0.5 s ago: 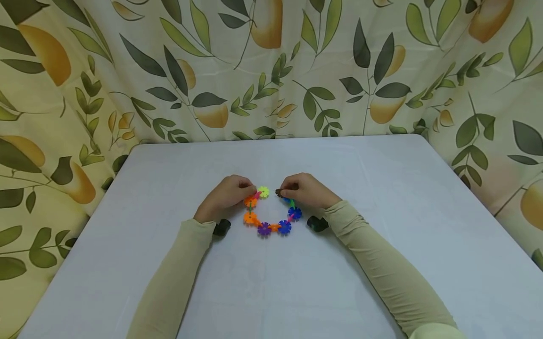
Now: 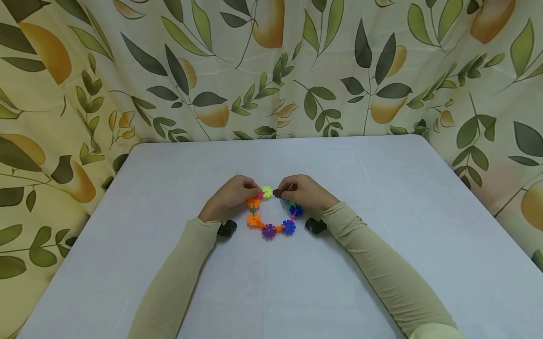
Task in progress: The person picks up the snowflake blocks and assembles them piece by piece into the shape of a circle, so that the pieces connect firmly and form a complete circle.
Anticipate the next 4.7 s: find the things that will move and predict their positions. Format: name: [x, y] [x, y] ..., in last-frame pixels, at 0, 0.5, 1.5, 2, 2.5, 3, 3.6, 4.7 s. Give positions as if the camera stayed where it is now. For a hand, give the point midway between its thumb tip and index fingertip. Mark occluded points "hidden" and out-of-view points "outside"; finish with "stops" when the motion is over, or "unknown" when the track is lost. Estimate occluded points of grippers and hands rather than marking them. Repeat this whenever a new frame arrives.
ring of colorful snowflake blocks: [274, 213] [275, 213] [273, 213] [274, 214] [275, 213] [277, 201] [278, 198] [278, 194]
left hand: [271, 193] [272, 191] [270, 185] [268, 185] [283, 231] [280, 217] [287, 216] [282, 207]
right hand: [290, 194] [288, 192] [288, 193] [293, 191] [301, 205] [300, 211] [301, 209] [300, 205]

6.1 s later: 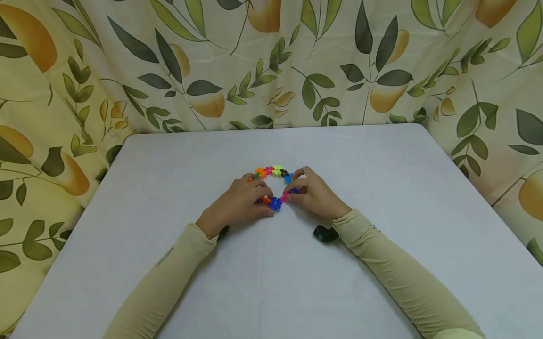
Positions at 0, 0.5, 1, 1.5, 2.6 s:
left hand: [283, 207] [284, 206] [284, 206] [283, 205] [283, 194]

